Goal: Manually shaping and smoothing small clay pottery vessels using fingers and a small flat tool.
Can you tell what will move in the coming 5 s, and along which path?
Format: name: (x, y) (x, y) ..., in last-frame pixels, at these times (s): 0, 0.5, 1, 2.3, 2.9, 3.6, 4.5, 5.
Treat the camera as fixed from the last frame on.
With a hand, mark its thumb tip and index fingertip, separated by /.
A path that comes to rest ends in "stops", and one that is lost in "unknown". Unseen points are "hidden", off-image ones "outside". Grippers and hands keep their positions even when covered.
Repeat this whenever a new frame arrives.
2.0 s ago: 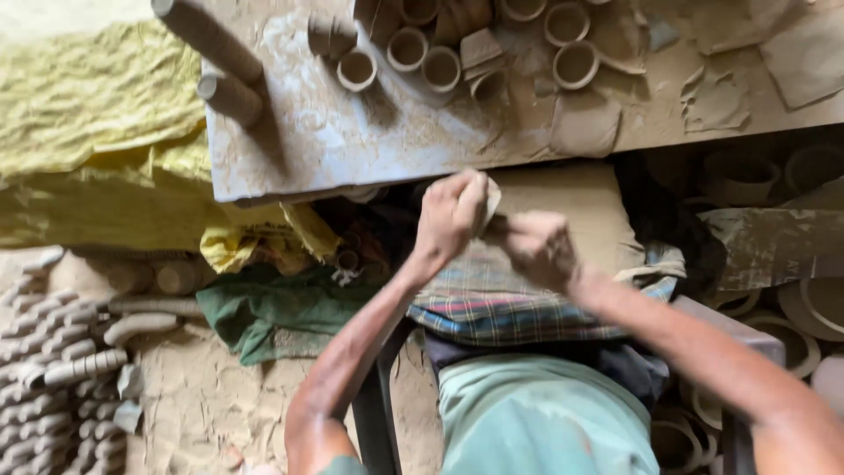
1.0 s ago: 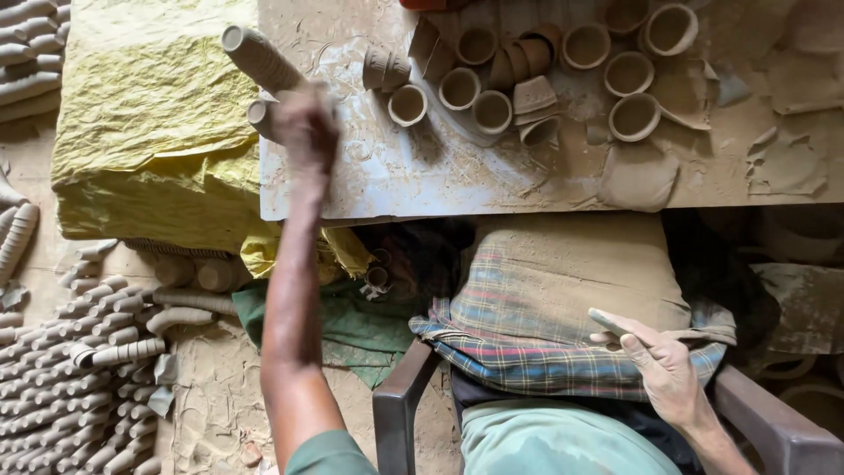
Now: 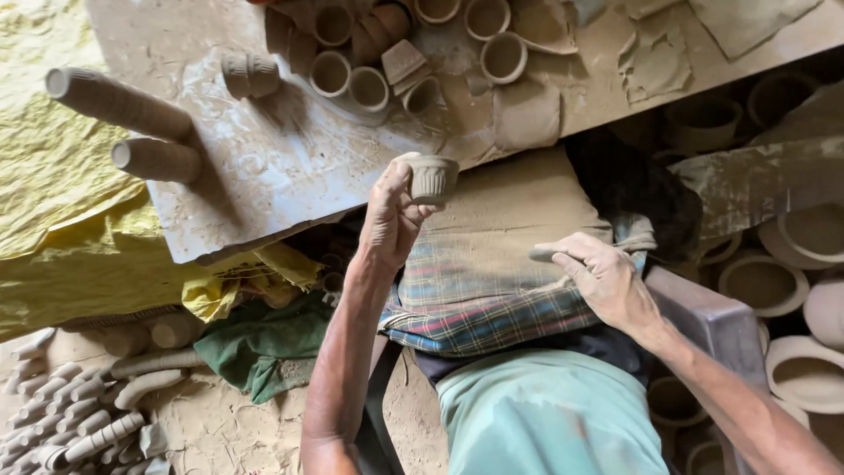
small ribbed clay cup: (431, 179) (442, 203) (460, 221) (457, 216) hidden hidden hidden hidden
small flat grey tool: (543, 253) (501, 278) (501, 268) (501, 268) (501, 268) (476, 257) hidden hidden
clay-coated sanding sheet: (527, 116) (527, 116) (527, 116) (513, 201) (579, 217) (580, 218) (628, 230) (637, 235)
left hand: (401, 162)/(424, 155) (426, 178)/(449, 171) (485, 216)/(477, 183) (445, 203)/(465, 180) (486, 277)/(473, 266) (466, 267)/(450, 262) (449, 280)/(445, 287) (443, 265)/(440, 264)
right hand: (556, 258)/(539, 247) (508, 273)/(507, 243) (544, 110)/(568, 94) (541, 154)/(519, 161) (596, 162)/(578, 175) (586, 162)/(577, 177) (609, 184)/(612, 193) (610, 193)/(622, 198)

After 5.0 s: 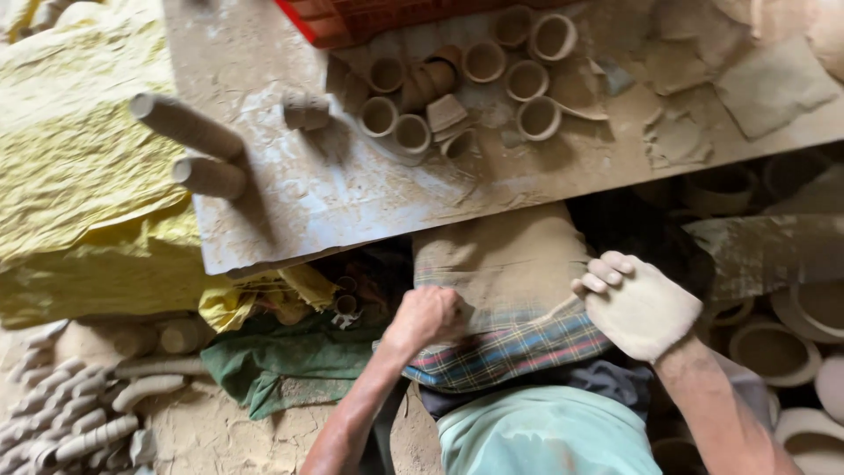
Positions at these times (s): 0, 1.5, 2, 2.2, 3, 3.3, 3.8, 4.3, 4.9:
clay-coated sanding sheet: (645, 309) hidden (559, 271) (555, 259) (521, 293) (544, 285) (541, 291) (537, 299) (538, 288)
left hand: (454, 315)/(451, 314) (501, 230)/(531, 250) (503, 252)/(525, 254) (532, 263)/(525, 251) (515, 268)/(528, 263) (540, 303)/(537, 284) (516, 253)/(533, 254) (529, 276)/(527, 267) (524, 256)/(531, 257)
right hand: (621, 267)/(633, 274) (520, 249)/(516, 251) (530, 266)/(533, 265) (507, 271)/(505, 262) (498, 297)/(498, 290) (489, 276)/(482, 268) (498, 308)/(481, 285) (528, 249)/(502, 249) (516, 257)/(508, 251)

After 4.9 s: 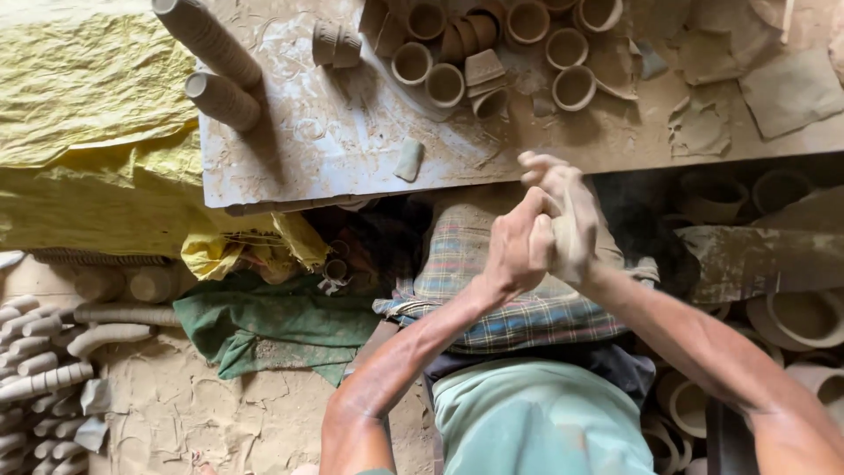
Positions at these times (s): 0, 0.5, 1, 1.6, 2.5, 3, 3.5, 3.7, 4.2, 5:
small ribbed clay cup: hidden hidden (504, 204) (559, 213) (565, 209) (573, 215) (580, 229) (571, 203) (577, 225) (579, 226)
clay-coated sanding sheet: (563, 232) (564, 208) (606, 218) (596, 218) (585, 204) (590, 215) (586, 196) (595, 193) (602, 216) (603, 221)
left hand: (539, 214)/(544, 218) (531, 203)/(524, 203) (499, 170)/(519, 187) (564, 228)/(554, 186) (572, 227)/(551, 178) (583, 239)/(565, 183) (570, 255)/(582, 203) (566, 238)/(564, 191) (577, 238)/(583, 229) (569, 231)/(581, 231)
right hand: (546, 200)/(534, 198) (578, 164)/(558, 175) (608, 160)/(593, 181) (593, 160)/(575, 175) (600, 193)/(559, 173) (623, 200)/(566, 169) (606, 204)/(569, 187) (609, 198)/(577, 169) (610, 232)/(574, 193) (603, 237)/(579, 193)

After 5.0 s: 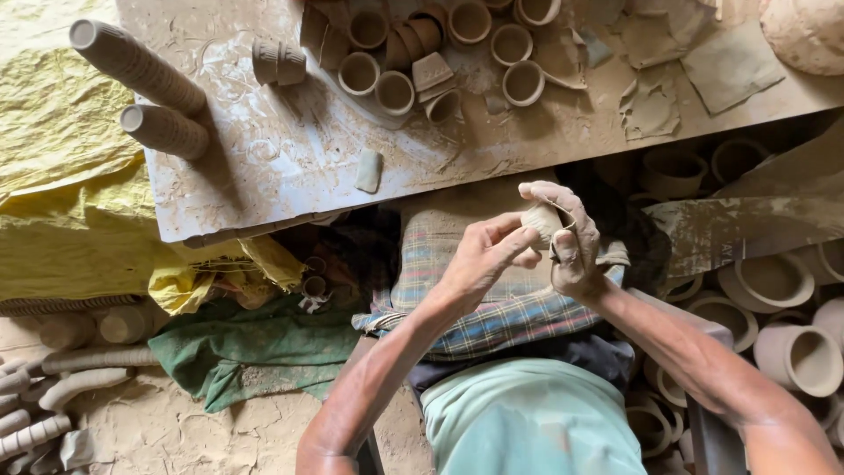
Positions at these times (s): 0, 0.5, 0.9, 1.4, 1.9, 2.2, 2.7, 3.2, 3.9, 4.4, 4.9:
small ribbed clay cup: (542, 223) (555, 215) (552, 219) (547, 226) (543, 212) (539, 212) (559, 208) (545, 206) (500, 191) (507, 184) (498, 187)
clay-coated sanding sheet: (563, 218) (575, 202) (573, 214) (567, 219) (551, 192) (558, 202) (571, 188) (553, 183) (550, 197) (561, 193) (541, 196)
left hand: (532, 229)/(545, 225) (541, 245)/(544, 200) (545, 243)/(545, 206) (531, 228)/(532, 206) (516, 239)/(544, 217) (542, 248)/(531, 195) (531, 246)/(552, 211) (521, 237)/(541, 205) (483, 191)/(488, 185) (498, 206)/(512, 192) (498, 209)/(506, 191)
right hand: (564, 235)/(538, 190) (592, 206)/(554, 175) (582, 229)/(548, 185) (575, 232)/(546, 184) (574, 192)/(530, 175) (573, 213)/(538, 172) (590, 201)/(550, 173) (577, 179)/(532, 166) (560, 196)/(538, 180) (567, 210)/(558, 217) (542, 211)/(530, 169)

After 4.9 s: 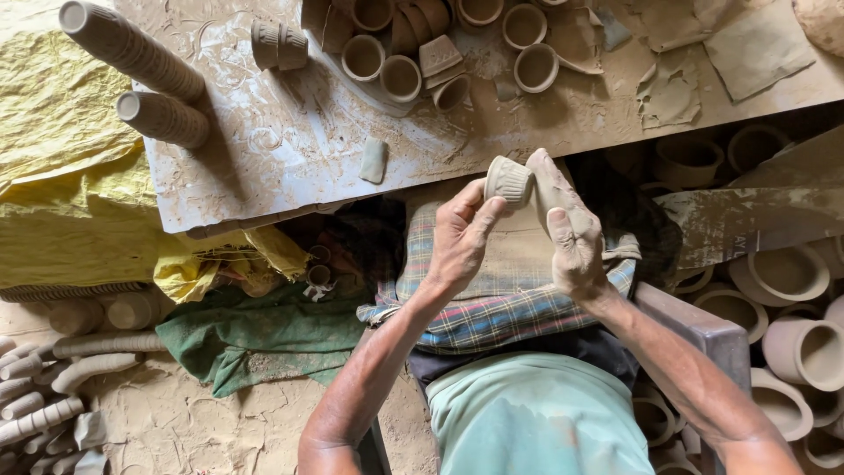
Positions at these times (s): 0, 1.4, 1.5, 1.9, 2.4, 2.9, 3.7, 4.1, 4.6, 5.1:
small ribbed clay cup: (509, 182) (496, 175) (500, 175) (505, 178) (511, 172) (490, 182) (485, 167) (494, 162) (477, 158) (493, 174)
clay-coated sanding sheet: (554, 193) (562, 176) (545, 182) (525, 185) (571, 185) (521, 215) (513, 201) (530, 190) (537, 170) (527, 172)
left hand: (509, 205)/(517, 186) (482, 193)/(496, 174) (488, 196)/(501, 178) (516, 206)/(517, 192) (504, 197)/(510, 179) (505, 206)/(508, 190) (491, 197)/(495, 186) (486, 190)/(493, 169) (482, 192)/(489, 174) (492, 193)/(503, 179)
right hand: (555, 209)/(543, 163) (569, 187)/(557, 147) (544, 208)/(546, 151) (533, 203)/(533, 150) (571, 198)/(563, 150) (523, 214)/(524, 163) (531, 216)/(515, 172) (539, 207)/(536, 164) (519, 196)/(504, 153) (540, 182)/(524, 157)

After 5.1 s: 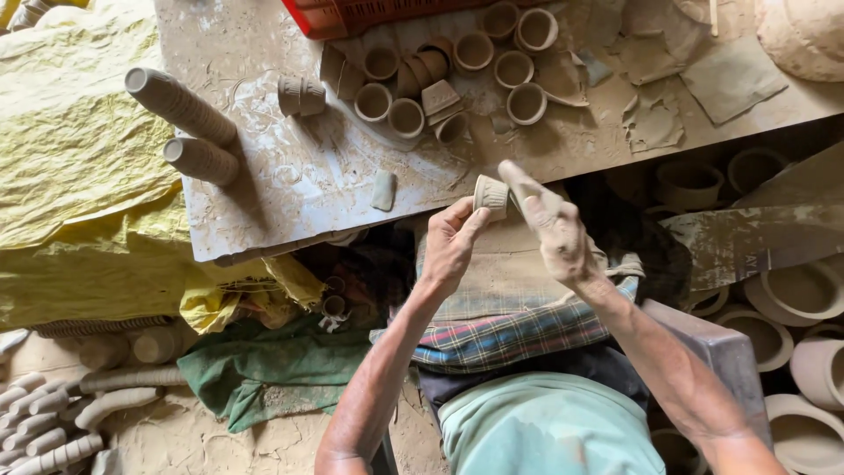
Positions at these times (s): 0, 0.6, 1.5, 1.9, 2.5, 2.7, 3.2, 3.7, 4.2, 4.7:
small ribbed clay cup: (491, 197) (498, 195) (480, 202) (490, 203) (484, 198) (489, 201) (483, 201) (463, 208) (483, 204) (495, 198)
clay-coated sanding sheet: (522, 194) (542, 211) (533, 197) (501, 181) (527, 209) (529, 210) (518, 206) (481, 227) (498, 179) (516, 181)
left hand: (491, 214)/(501, 202) (496, 220)/(502, 205) (467, 202)/(480, 188) (486, 214)/(496, 203) (491, 217)/(487, 187) (485, 213)/(491, 190) (472, 208)/(484, 192) (465, 206)/(479, 202) (479, 211)/(488, 209) (494, 212)/(504, 209)
right hand: (534, 203)/(520, 181) (541, 211)/(525, 180) (534, 222)/(529, 181) (508, 215)/(503, 172) (531, 220)/(522, 185) (528, 222)/(520, 186) (518, 233)/(516, 188) (484, 238)/(487, 189) (509, 195)/(495, 169) (518, 203)/(508, 163)

